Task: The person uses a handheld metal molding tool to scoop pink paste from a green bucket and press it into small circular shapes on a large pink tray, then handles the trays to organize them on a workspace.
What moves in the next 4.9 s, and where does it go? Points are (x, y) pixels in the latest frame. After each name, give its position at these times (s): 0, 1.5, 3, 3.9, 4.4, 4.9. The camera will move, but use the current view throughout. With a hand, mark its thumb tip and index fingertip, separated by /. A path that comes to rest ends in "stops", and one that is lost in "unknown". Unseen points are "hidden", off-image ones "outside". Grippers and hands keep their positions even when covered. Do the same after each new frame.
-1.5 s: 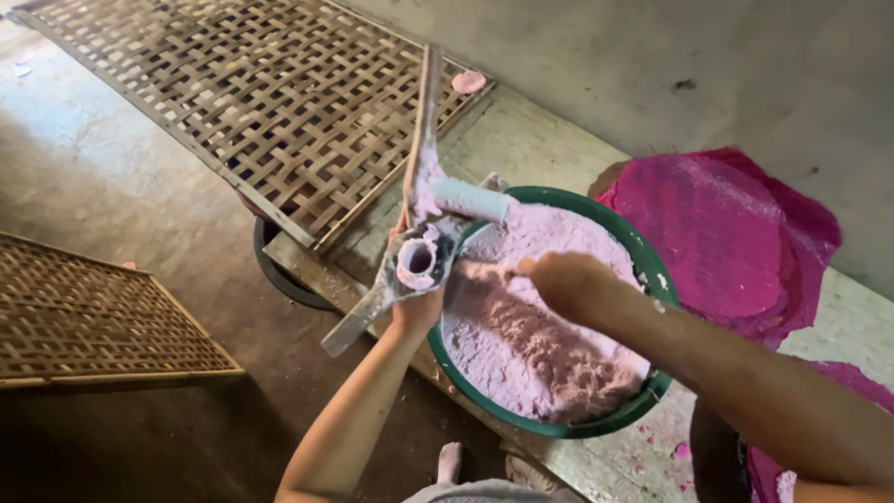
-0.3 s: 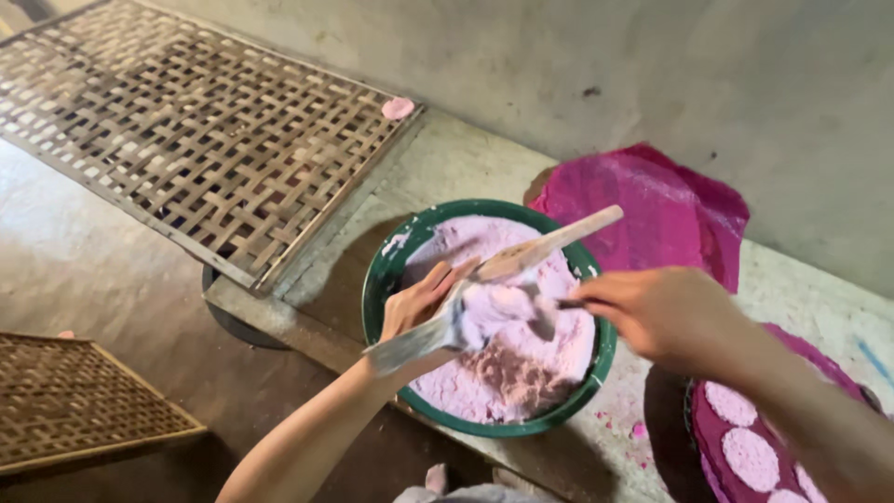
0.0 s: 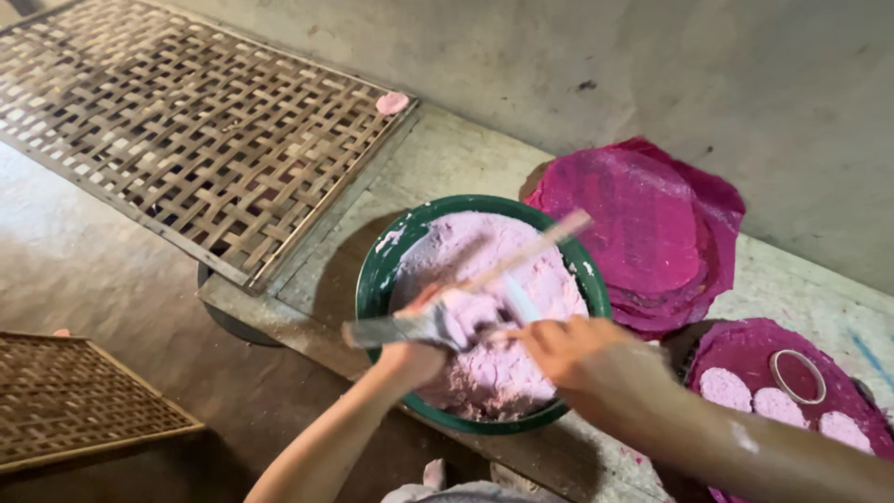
two-handled dough press with brass barrel: (468, 310) (453, 313) (378, 203) outside outside outside
wooden-handled spoon: (508, 334) (485, 335) (486, 343) (455, 325) stops
left hand: (467, 325)/(470, 298) (447, 327)/(449, 297) (388, 226)/(380, 200) outside outside (684, 364)/(678, 343)
right hand: (555, 359)/(529, 330) (521, 360)/(507, 336) (493, 357)/(481, 331) outside outside outside

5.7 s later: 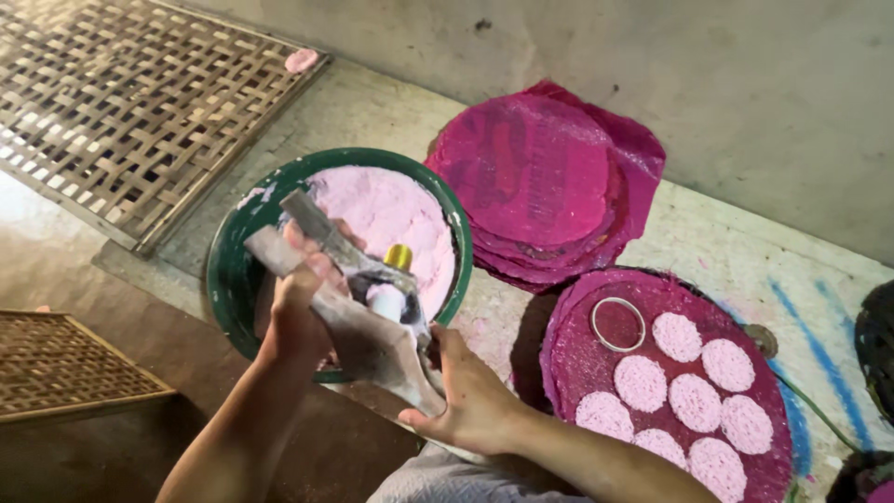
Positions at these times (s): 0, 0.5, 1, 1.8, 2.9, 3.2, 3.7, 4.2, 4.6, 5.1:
two-handled dough press with brass barrel: (374, 319) (413, 252) outside outside (716, 297) (685, 287) (699, 279) (701, 289) (702, 285) (825, 357)
thin ring mold: (617, 324) (617, 324) (617, 324) (641, 322) (655, 297) (655, 297) (655, 297) (655, 297) (655, 297) (662, 320)
left hand: (316, 268)/(318, 209) (291, 137)/(242, 87) (630, 252)/(626, 227) (635, 302)/(631, 293) (624, 201)/(652, 191) (598, 197)/(621, 188) (628, 185)/(651, 187) (623, 199)/(650, 199) (632, 189)/(656, 194) (639, 354)/(670, 282)
right hand: (401, 417)/(436, 323) (427, 330)/(426, 308) (820, 444)/(782, 342) outside/(847, 440) (773, 318)/(737, 362) (742, 305)/(706, 357) (744, 307)/(731, 355) (739, 313)/(724, 368) (739, 317)/(720, 356) (870, 438)/(791, 372)

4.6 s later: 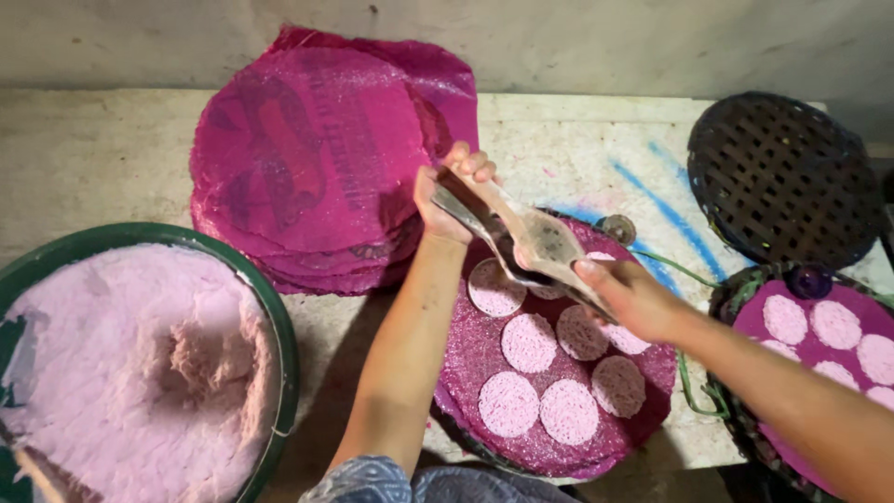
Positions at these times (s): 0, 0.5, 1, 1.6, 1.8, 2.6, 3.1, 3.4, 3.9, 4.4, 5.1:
two-handled dough press with brass barrel: (535, 246) (660, 305) (739, 386) (661, 386) (647, 389) (478, 346) (483, 324) (468, 339) (483, 328) (423, 243) (373, 204)
thin ring mold: (496, 286) (510, 299) (485, 330) (472, 362) (478, 366) (463, 367) (463, 367) (463, 367) (463, 367) (463, 367) (473, 360)
left hand: (426, 164)/(454, 160) (504, 334)/(507, 244) (487, 364)/(469, 272) (481, 394)/(462, 312) (483, 399)/(471, 314) (320, 265)/(358, 283) (354, 250)/(383, 269) (328, 253)/(359, 273) (357, 244)/(383, 262) (302, 284)/(314, 258) (484, 387)/(448, 318)
right hand: (579, 265)/(576, 302) (713, 387)/(636, 319) (789, 482)/(691, 379) (725, 478)/(641, 401) (709, 483)/(631, 405) (534, 342)/(548, 392) (537, 334)/(546, 348) (513, 347)/(530, 380) (537, 327)/(562, 367) (475, 281)/(490, 290) (467, 235)/(475, 215)

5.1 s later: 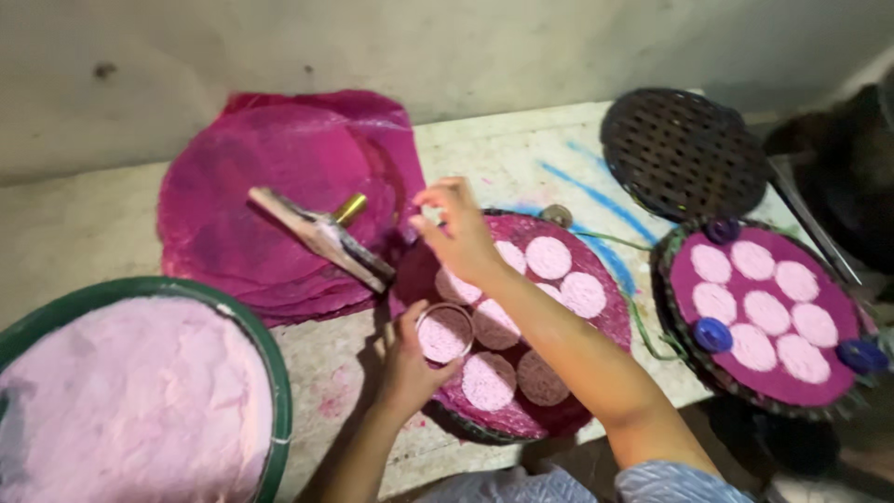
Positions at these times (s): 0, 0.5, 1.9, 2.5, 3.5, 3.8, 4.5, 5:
thin ring mold: (444, 333) (374, 353) (369, 349) (369, 349) (369, 349) (369, 349) hidden hidden
pink mesh sheet with dough rounds: (513, 324) (513, 324) (513, 324) (513, 324) (512, 316) (516, 312) (585, 290) (803, 301)
large dark woven round tray: (684, 155) (684, 155) (677, 48) (781, 289) (778, 314) stops
left hand: (460, 359)/(418, 301) (391, 367)/(325, 336) (603, 259)/(570, 222) (678, 268)/(655, 258) (415, 317)/(407, 304) (419, 292)/(410, 288) (505, 248)/(495, 244) (724, 240)/(717, 235)
right hand: (420, 225)/(424, 207) (676, 219)/(661, 216) (678, 152)/(671, 147) (855, 374)/(851, 362) (598, 266)/(596, 254) (589, 259)/(594, 248) (688, 238)/(684, 234) outside

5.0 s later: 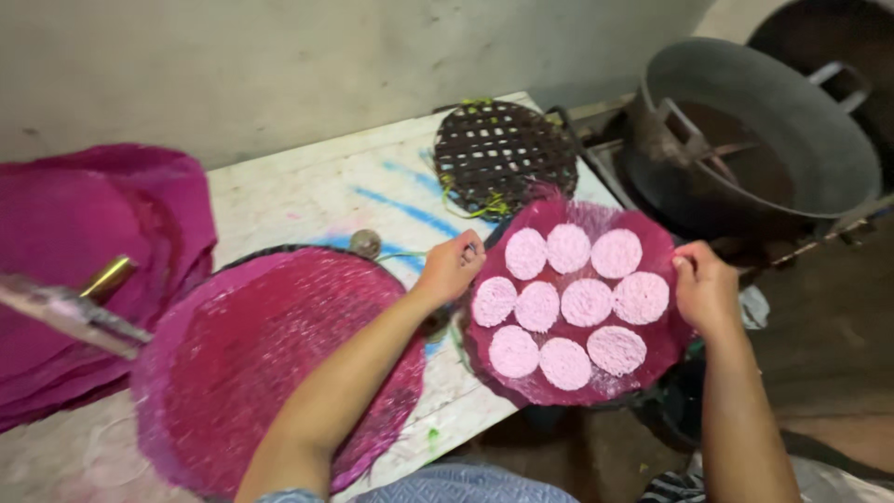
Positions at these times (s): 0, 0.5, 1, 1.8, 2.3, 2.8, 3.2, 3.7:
round tray lined with pink mesh: (279, 374) (279, 374) (279, 374) (279, 374) (279, 374) (263, 427) (247, 429) (249, 401)
tan round spacer cap: (365, 243) (365, 243) (352, 247) (554, 377) stops
tan round spacer cap: (434, 323) (434, 323) (433, 327) (533, 209) (534, 219) stops
left hand: (483, 257)/(478, 254) (435, 245)/(433, 238) (373, 251)/(360, 234) (550, 408)/(563, 356) (336, 346)/(308, 313) (160, 488)/(136, 470) (143, 496)/(134, 467) (152, 475)/(129, 454)
right hand: (677, 258)/(679, 253) (610, 263)/(617, 243) (434, 335)/(435, 317) (566, 208)/(569, 198) (435, 289)/(426, 270) (396, 334)/(392, 321) (407, 302)/(411, 288) (417, 309)/(419, 304)

